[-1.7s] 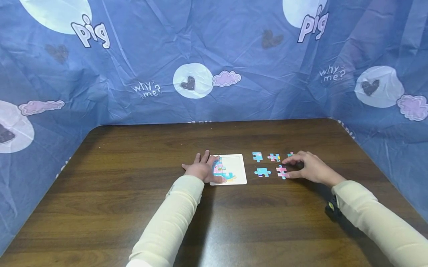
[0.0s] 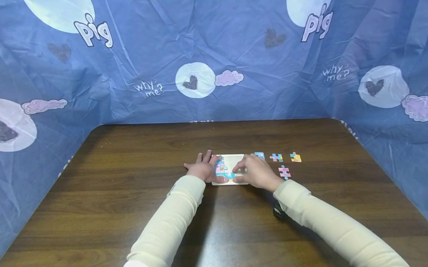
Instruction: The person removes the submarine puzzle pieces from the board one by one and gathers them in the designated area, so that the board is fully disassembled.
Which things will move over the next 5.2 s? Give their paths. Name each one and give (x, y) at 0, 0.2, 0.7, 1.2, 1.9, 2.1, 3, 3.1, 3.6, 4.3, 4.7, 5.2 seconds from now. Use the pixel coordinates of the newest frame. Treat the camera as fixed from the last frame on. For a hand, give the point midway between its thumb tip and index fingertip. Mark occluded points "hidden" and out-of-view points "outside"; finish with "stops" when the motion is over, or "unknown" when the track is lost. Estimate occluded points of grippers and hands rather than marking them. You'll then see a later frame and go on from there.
turquoise and yellow edge puzzle piece: (230, 177) (230, 177) (231, 177) (230, 177) (230, 177) (230, 176) (245, 162) (251, 161) (281, 159) (301, 170) stops
right hand: (230, 175) (231, 175) (230, 176) (230, 176) (230, 176) (230, 177) (244, 163) (249, 161) (278, 159) (296, 170) (297, 171) (290, 165)

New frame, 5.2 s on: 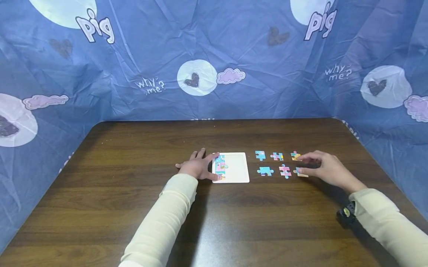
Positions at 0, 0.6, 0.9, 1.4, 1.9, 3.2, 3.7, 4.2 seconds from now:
blue corner puzzle piece: (220, 158) (220, 158) (220, 158) (220, 158) (220, 158) (222, 157) (227, 153) (254, 167)
right hand: (290, 164) (257, 158) (244, 156) (227, 156) (220, 162) (220, 159) (226, 153) (251, 166)

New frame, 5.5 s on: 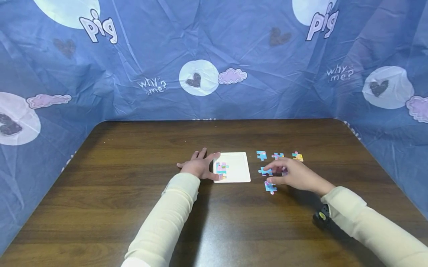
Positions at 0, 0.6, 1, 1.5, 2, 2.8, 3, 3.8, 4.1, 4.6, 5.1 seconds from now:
pink and blue edge puzzle piece: (222, 166) (222, 166) (222, 166) (222, 167) (223, 163) (230, 168) (230, 168) (253, 161) (271, 169) (288, 181) (292, 187)
right hand: (261, 174) (233, 163) (223, 161) (221, 166) (223, 161) (229, 168) (229, 169) (250, 162) (268, 169) (283, 182) (286, 187)

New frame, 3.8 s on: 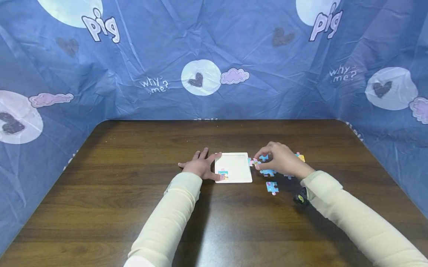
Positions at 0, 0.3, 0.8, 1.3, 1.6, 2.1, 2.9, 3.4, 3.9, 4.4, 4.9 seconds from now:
pink and blue edge puzzle piece: (255, 162) (273, 170) (290, 182) (294, 188) stops
right hand: (251, 163) (270, 169) (285, 182) (288, 188) (288, 188) (281, 173) (238, 167) (224, 172) (224, 173) (226, 172) (229, 169)

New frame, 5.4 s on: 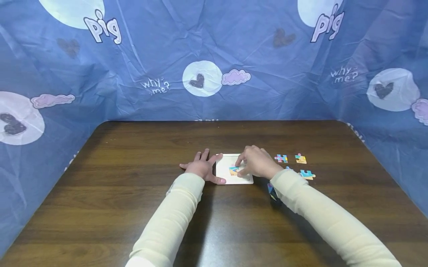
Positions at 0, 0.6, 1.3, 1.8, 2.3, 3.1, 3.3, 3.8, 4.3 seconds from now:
orange and blue corner puzzle piece: (235, 171) (246, 166) (285, 170) (311, 181) (314, 190) stops
right hand: (234, 170) (244, 165) (281, 169) (306, 179) (309, 188) (306, 176) (303, 172) (287, 167) unknown

